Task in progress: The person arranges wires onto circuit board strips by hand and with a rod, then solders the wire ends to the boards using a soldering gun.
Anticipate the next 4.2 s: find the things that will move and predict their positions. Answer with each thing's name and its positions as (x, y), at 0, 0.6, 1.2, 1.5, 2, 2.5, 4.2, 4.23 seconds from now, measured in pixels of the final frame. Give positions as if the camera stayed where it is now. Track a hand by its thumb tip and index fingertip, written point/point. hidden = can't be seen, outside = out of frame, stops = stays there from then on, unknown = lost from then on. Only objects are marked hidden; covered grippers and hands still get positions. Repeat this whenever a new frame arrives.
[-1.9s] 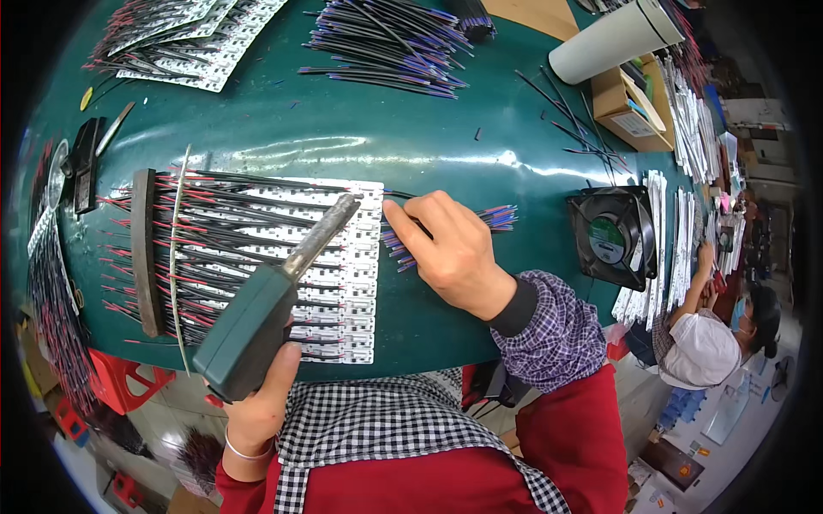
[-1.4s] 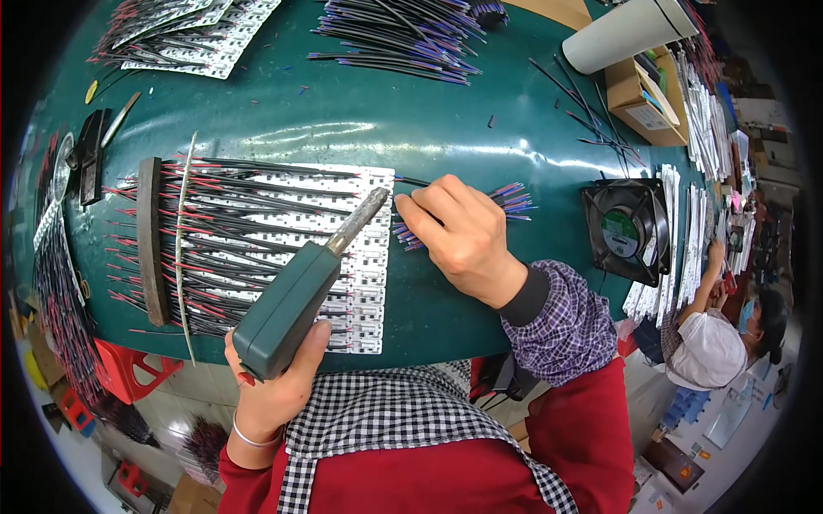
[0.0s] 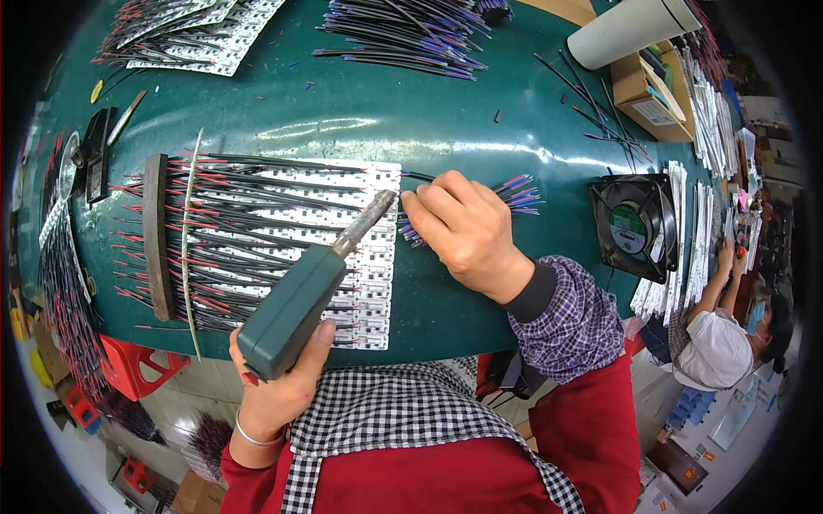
green soldering gun: (302, 297) (313, 293) (243, 290) (256, 303) (295, 307) (307, 306) (284, 321) (285, 321)
bunch of black wires with purple tips: (469, 212) (469, 215) (474, 219) (471, 239) (466, 229) (466, 229) (471, 250) (471, 250)
left hand: (321, 337)/(320, 319) (334, 322)/(320, 302) (287, 339)/(256, 280) (303, 341)/(273, 291) (321, 342)/(308, 309) (330, 339)/(326, 329) (312, 355)/(296, 321) (312, 355)/(297, 321)
right hand: (426, 224)/(412, 198) (425, 223)/(413, 196) (425, 222)/(420, 203) (437, 236)/(409, 196) (421, 240)/(416, 222) (422, 238)/(416, 221) (445, 253)/(411, 221) (444, 252)/(411, 222)

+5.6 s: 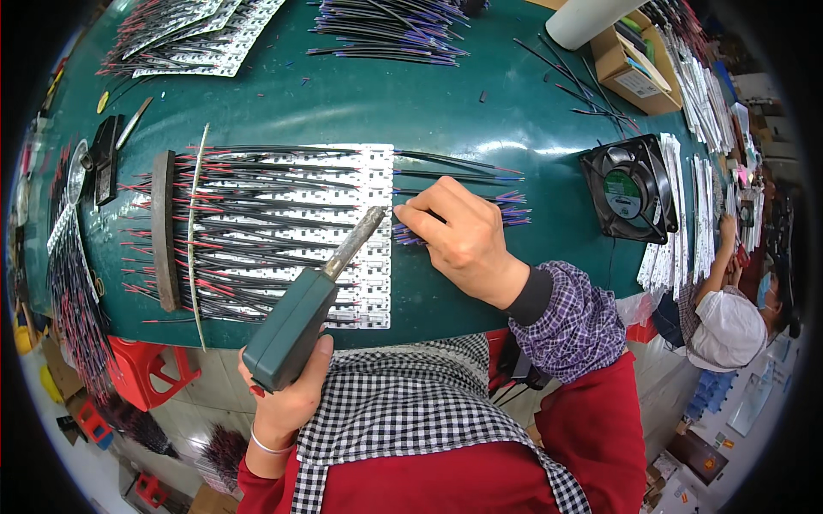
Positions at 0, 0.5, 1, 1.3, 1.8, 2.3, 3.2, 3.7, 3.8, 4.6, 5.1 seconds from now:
green soldering gun: (301, 312) (301, 310) (274, 324) (266, 326) (301, 327) (315, 326) (320, 332) (118, 441) hidden (276, 354) (315, 342)
bunch of black wires with purple tips: (463, 221) (463, 224) (475, 238) (461, 238) (465, 237) (464, 236) (466, 239) (457, 244) (478, 253) (461, 262) (462, 260)
left hand: (324, 342)/(316, 325) (325, 344)/(320, 336) (316, 354)/(288, 311) (310, 354)/(283, 312) (321, 357)/(306, 323) (331, 354)/(321, 334) (331, 360)/(326, 345) (186, 387)/(128, 354) (119, 487)/(93, 471) (309, 385)/(281, 344) (327, 365)/(320, 352)
right hand: (421, 227)/(410, 214) (415, 235)/(405, 214) (433, 250)/(416, 222) (422, 244)/(403, 206) (426, 248)/(408, 224) (426, 248)/(406, 226) (419, 247)/(409, 230) (420, 254)/(401, 233) (440, 267)/(419, 238) (436, 264)/(406, 242) (438, 267)/(406, 244)

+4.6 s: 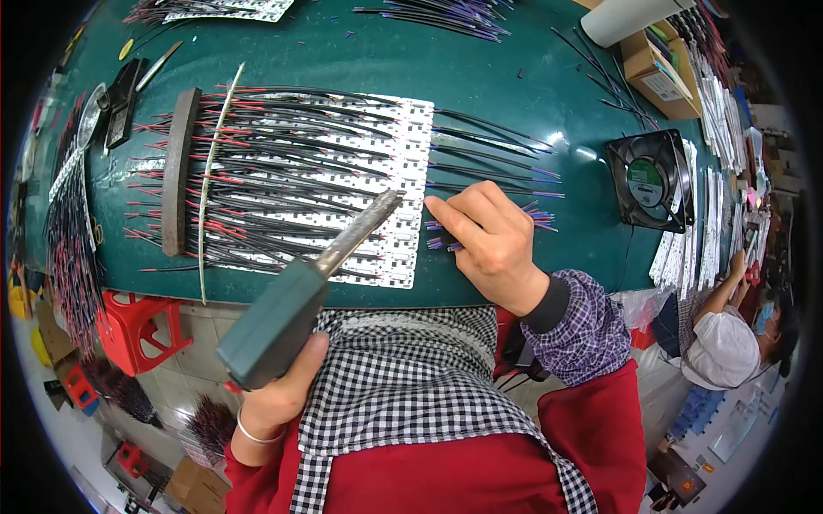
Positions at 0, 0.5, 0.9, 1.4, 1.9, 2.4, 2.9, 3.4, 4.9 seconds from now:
green soldering gun: (285, 308) (328, 300) (329, 300) (322, 306) (322, 299) (281, 313) (296, 320) (327, 317) (296, 335)
left hand: (318, 345)/(292, 297) (338, 327)/(333, 312) (338, 325)/(333, 312) (335, 332)/(328, 309) (331, 332)/(329, 312) (318, 344)/(301, 301) (319, 346)/(310, 312) (338, 349)/(335, 330) (322, 360)/(312, 331)
right hand: (462, 231)/(438, 201) (464, 234)/(436, 204) (452, 228)/(437, 207) (456, 221)/(439, 206) (446, 230)/(438, 209) (449, 232)/(438, 208) (456, 246)/(433, 212) (447, 250)/(435, 221) (445, 245)/(437, 223)

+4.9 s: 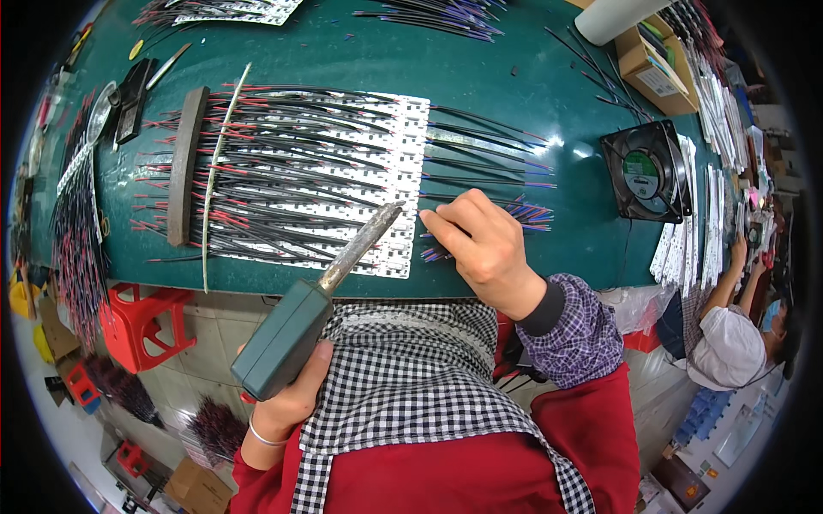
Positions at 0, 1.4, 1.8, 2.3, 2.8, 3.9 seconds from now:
green soldering gun: (294, 325) (329, 324) (316, 333) (293, 323) (282, 307) (327, 335)
bunch of black wires with purple tips: (487, 233) (482, 246) (479, 243) (471, 234) (480, 234) (484, 263)
left hand: (320, 351)/(310, 321) (336, 348)/(332, 337) (329, 357)/(323, 337) (299, 349)/(289, 328) (315, 337)/(296, 307) (339, 360)/(332, 349)
right hand: (442, 238)/(433, 216) (439, 253)/(431, 230) (439, 251)/(429, 233) (416, 267)/(416, 248) (427, 264)/(417, 237) (457, 276)/(430, 247)

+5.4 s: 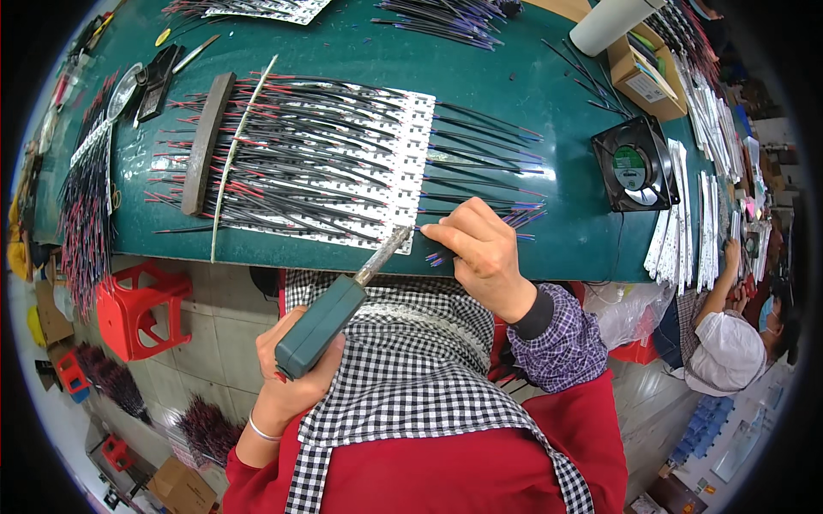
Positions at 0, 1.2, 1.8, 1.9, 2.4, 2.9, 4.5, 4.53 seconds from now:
green soldering gun: (331, 314) (285, 310) (302, 315) (306, 317) (328, 319) (326, 325) (126, 193) (123, 188)
bunch of black wires with purple tips: (484, 236) (479, 241) (490, 255) (491, 256) (487, 257) (484, 258) (497, 239) (489, 227)
left hand: (335, 342)/(332, 331) (316, 338)/(298, 303) (327, 346)/(311, 308) (328, 342)/(317, 329) (337, 346)/(329, 334) (333, 351)/(328, 343) (134, 198)/(142, 188) (130, 186)/(139, 177)
right hand: (457, 244)/(432, 226) (440, 242)/(420, 202) (445, 258)/(425, 229) (445, 260)/(427, 235) (446, 267)/(427, 242) (443, 268)/(426, 241) (468, 230)/(425, 182) (472, 226)/(430, 174)

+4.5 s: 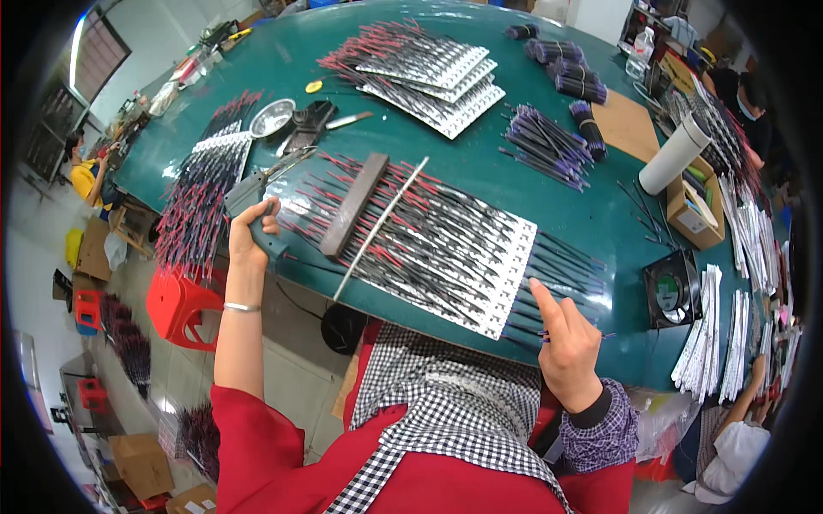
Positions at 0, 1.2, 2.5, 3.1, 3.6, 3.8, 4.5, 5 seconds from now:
green soldering gun: (255, 195) hidden hidden hidden hidden hidden hidden (270, 189)
bunch of black wires with purple tips: (570, 337) (543, 291) (571, 223) (569, 227) (567, 222) (567, 220) (562, 226) (585, 222)
thin pale rod: (379, 225) (379, 225) hidden hidden hidden hidden hidden (381, 258)
left hand: (263, 197)/(272, 193) (373, 221)/(362, 195) (347, 196)/(345, 180) (449, 300)/(453, 309) (468, 307)/(470, 315) (477, 309)/(477, 317) (485, 336)/(484, 336) (378, 321)/(390, 303)
right hand: (556, 334)/(542, 291) (471, 297)/(484, 254) (569, 216)/(568, 221) (563, 221)/(566, 217) (564, 223)/(572, 216) (564, 227)/(571, 218) (556, 224)/(567, 220) (584, 234)/(592, 218)

